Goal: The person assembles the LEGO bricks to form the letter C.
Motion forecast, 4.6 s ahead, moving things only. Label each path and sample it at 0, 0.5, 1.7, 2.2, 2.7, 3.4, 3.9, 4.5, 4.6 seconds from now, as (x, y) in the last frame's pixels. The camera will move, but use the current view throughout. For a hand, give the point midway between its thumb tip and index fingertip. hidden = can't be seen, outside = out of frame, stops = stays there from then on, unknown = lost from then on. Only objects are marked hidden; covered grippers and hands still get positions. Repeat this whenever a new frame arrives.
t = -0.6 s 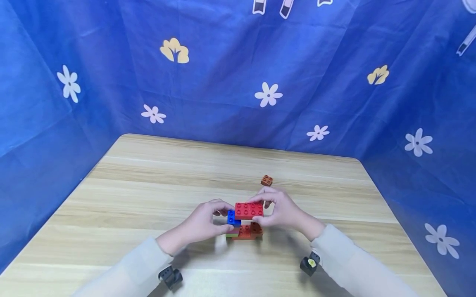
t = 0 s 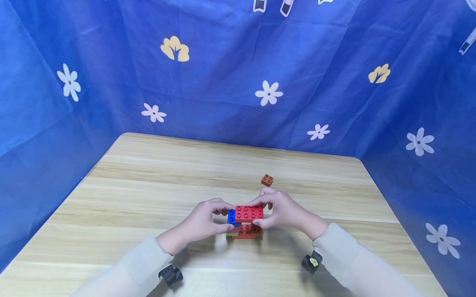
small brown LEGO brick: (267, 180) (267, 180) (267, 180) (267, 180) (267, 180) (267, 181) (268, 192) (265, 214) (264, 216)
right hand: (239, 216) (239, 217) (242, 214) (256, 196) (259, 182) (255, 181) (257, 192) (252, 215) (251, 217)

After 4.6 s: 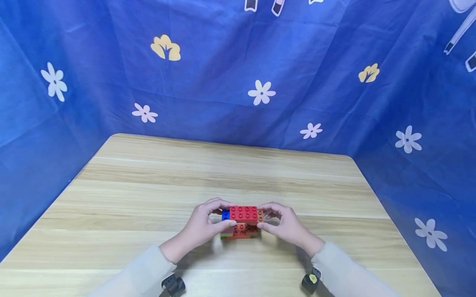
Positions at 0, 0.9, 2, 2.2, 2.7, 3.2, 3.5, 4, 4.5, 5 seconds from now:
long red LEGO brick: (243, 214) (243, 214) (243, 214) (243, 214) (243, 214) (243, 214) (243, 214) (243, 214) (243, 214) (243, 203)
left hand: (224, 217) (223, 216) (223, 215) (223, 214) (222, 214) (223, 214) (223, 215) (214, 220) (211, 228) (210, 224)

